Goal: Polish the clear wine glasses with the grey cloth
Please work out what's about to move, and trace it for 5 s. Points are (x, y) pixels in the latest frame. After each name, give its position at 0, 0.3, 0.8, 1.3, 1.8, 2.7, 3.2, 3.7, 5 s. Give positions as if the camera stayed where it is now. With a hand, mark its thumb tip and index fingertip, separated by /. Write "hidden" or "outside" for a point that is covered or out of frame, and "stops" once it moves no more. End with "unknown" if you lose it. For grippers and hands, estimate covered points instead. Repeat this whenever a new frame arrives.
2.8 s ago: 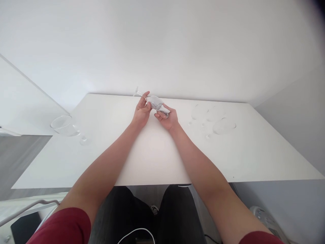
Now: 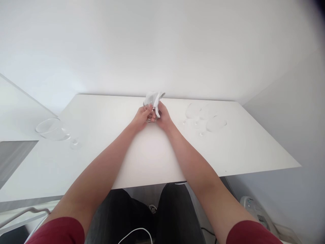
grey cloth: (155, 102) (160, 105) (163, 105) (161, 105) (161, 106) (164, 103) (165, 104) (162, 105) (146, 116)
clear wine glass: (151, 106) (155, 107) (158, 109) (158, 109) (158, 109) (162, 107) (162, 108) (161, 109) (141, 108)
left hand: (153, 103)/(155, 115) (155, 107)/(156, 119) (156, 108)/(154, 120) (157, 109)/(157, 119) (157, 109)/(157, 120) (160, 113)/(156, 120) (161, 114)/(158, 120) (161, 113)/(157, 120) (136, 94)/(146, 101)
right hand: (158, 99)/(153, 105) (161, 103)/(157, 104) (166, 98)/(159, 95) (164, 100)/(163, 96) (160, 104)/(158, 96) (166, 100)/(163, 94) (159, 105)/(158, 101) (154, 103)/(156, 105) (142, 112)/(141, 115)

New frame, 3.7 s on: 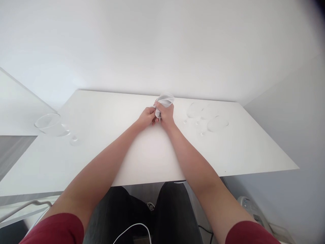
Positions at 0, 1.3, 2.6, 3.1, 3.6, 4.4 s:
grey cloth: (163, 104) (147, 115) (146, 112) (162, 106) (167, 105) (157, 107)
clear wine glass: (162, 107) (143, 106) (130, 102) (146, 102) (149, 100) (142, 98)
left hand: (162, 112)/(158, 118) (138, 91)/(147, 99) (116, 93)/(129, 94) (137, 92)/(144, 95) (141, 91)/(144, 90) (131, 89)/(139, 90)
right hand: (155, 101)/(157, 103) (143, 110)/(142, 113) (146, 104)/(144, 106) (158, 103)/(159, 105) (161, 101)/(160, 105) (154, 103)/(155, 104)

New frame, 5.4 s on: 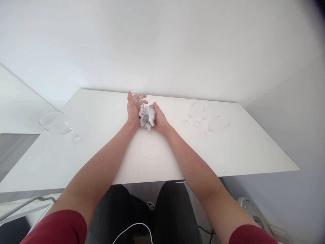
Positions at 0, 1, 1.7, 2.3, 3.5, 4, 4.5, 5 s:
grey cloth: (147, 117) (151, 113) (159, 110) (151, 111) (189, 136) (192, 137) (84, 147) (128, 113)
clear wine glass: (138, 101) (135, 99) (149, 99) (146, 100) (195, 124) (199, 126) stops
clear wine glass: (58, 125) (58, 125) (58, 125) (58, 125) (58, 125) (58, 125) (58, 125) (113, 99)
left hand: (126, 89)/(140, 95) (123, 92)/(134, 89) (148, 100)/(147, 88) (149, 97)/(146, 90) (146, 96)/(148, 100) (145, 95)/(141, 110) (138, 96)/(134, 109) (131, 96)/(140, 103)
right hand: (151, 99)/(145, 111) (157, 99)/(152, 106) (162, 106)/(160, 108) (148, 112)/(150, 108) (187, 134)/(188, 140) (190, 138)/(190, 141) (72, 146)/(65, 124) (117, 105)/(122, 107)

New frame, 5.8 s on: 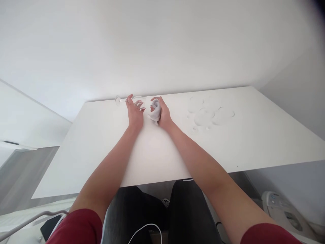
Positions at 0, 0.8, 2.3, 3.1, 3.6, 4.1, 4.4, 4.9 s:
grey cloth: (155, 111) (152, 109) (148, 107) (150, 106) (151, 105) (148, 106) (151, 106) (152, 105)
clear wine glass: (135, 102) (143, 101) (142, 100) (144, 100) (145, 98) (143, 100) (144, 97) (145, 98)
left hand: (128, 98)/(134, 96) (137, 98)/(141, 97) (134, 96)/(141, 95) (143, 99)/(145, 96) (145, 100)/(146, 95) (144, 99)/(147, 99) stops
right hand: (159, 97)/(154, 102) (152, 101)/(155, 105) (148, 108)/(145, 106) (150, 104)/(149, 102) (152, 104)/(152, 105) (149, 104)/(149, 106) (149, 104)/(150, 104) (153, 99)/(152, 105)

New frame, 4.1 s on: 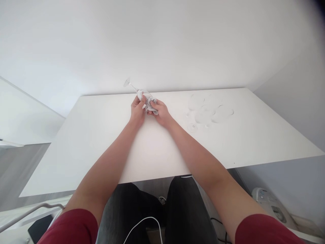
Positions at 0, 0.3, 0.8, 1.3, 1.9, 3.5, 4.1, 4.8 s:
grey cloth: (148, 102) (151, 102) (151, 100) (152, 101) (153, 101) (154, 96) (153, 105) (156, 102)
clear wine glass: (142, 96) (144, 92) (144, 93) (145, 94) (145, 96) (143, 96) (136, 98) (151, 99)
left hand: (144, 94)/(147, 94) (143, 94)/(147, 94) (144, 94)/(146, 93) (143, 94)/(147, 94) (147, 96)/(145, 89) (141, 92)/(144, 91) (128, 91)/(134, 86) (148, 95)/(152, 97)
right hand: (149, 99)/(148, 101) (149, 99)/(149, 99) (153, 94)/(152, 100) (150, 98)/(150, 99) (152, 96)/(153, 100) (164, 91)/(157, 90) (151, 99)/(152, 99) (157, 94)/(159, 94)

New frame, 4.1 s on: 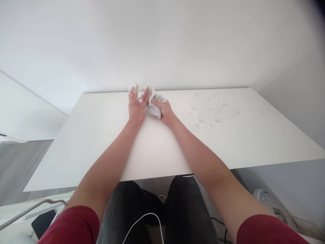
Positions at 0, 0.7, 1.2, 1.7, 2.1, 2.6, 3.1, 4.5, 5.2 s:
grey cloth: (155, 104) (158, 101) (159, 93) (162, 98) (162, 101) (165, 99) (158, 101) (161, 101) (160, 99)
clear wine glass: (138, 96) (153, 97) (155, 95) (158, 101) (159, 103) (162, 102) (156, 102) stops
left hand: (131, 89)/(136, 84) (151, 93)/(154, 96) (157, 96)/(153, 102) (160, 100)/(160, 106) (162, 104)/(160, 108) (160, 99)/(159, 104) (147, 97)/(145, 103) (143, 94)/(143, 101) (149, 97)/(149, 102)
right hand: (154, 97)/(154, 97) (160, 93)/(162, 93) (167, 87)/(160, 93) (167, 89)/(165, 93) (164, 92)/(163, 95) (169, 91)/(169, 93) (156, 99)/(157, 96) (162, 92)/(161, 94) (153, 100)/(159, 95)

